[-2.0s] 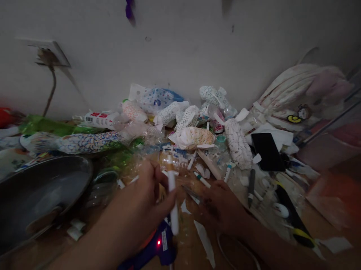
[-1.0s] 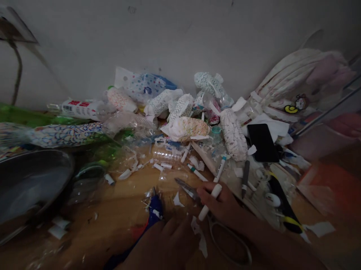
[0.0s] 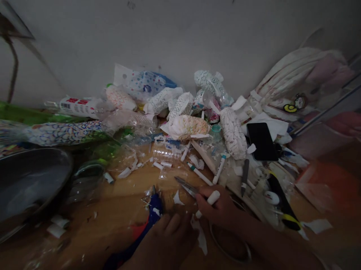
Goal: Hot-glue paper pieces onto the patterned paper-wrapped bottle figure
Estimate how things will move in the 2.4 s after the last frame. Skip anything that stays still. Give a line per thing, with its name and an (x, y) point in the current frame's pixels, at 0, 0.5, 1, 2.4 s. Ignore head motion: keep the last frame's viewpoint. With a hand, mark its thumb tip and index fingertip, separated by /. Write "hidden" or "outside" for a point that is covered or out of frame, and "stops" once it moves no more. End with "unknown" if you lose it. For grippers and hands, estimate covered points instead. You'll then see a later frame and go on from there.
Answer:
white marker with orange tip: (208, 204) (213, 196) (208, 207) hidden
right hand: (196, 195)/(211, 207) (202, 186)/(213, 201) (194, 204)/(202, 213) (224, 214)/(232, 227)

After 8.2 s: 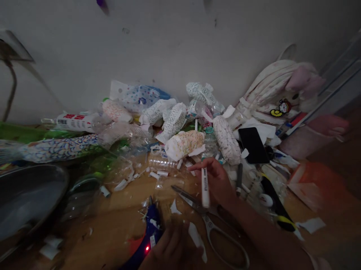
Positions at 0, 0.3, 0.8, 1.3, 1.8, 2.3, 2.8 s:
white marker with green tip: (205, 186) (212, 187) (200, 203) (196, 217) (206, 204) (199, 210) (200, 224)
left hand: (191, 263)/(203, 246) (193, 266)/(196, 241) (192, 265)/(195, 245) (192, 264)/(201, 236) (190, 268)/(195, 242) (192, 267)/(198, 240) (190, 262)/(201, 241)
right hand: (198, 172)/(199, 171) (202, 174)/(196, 197) (202, 180)/(206, 213) (194, 198)/(202, 228) (203, 189)/(210, 218) (194, 194)/(202, 223) (191, 208)/(205, 237)

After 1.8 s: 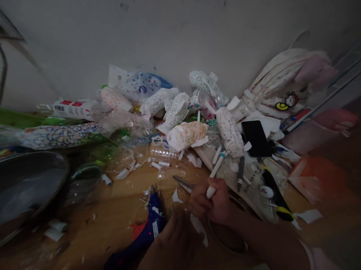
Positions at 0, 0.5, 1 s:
white marker with green tip: (209, 194) (202, 200) (203, 213)
right hand: (207, 179)/(213, 208) (197, 185)/(205, 213) (195, 198)/(208, 225)

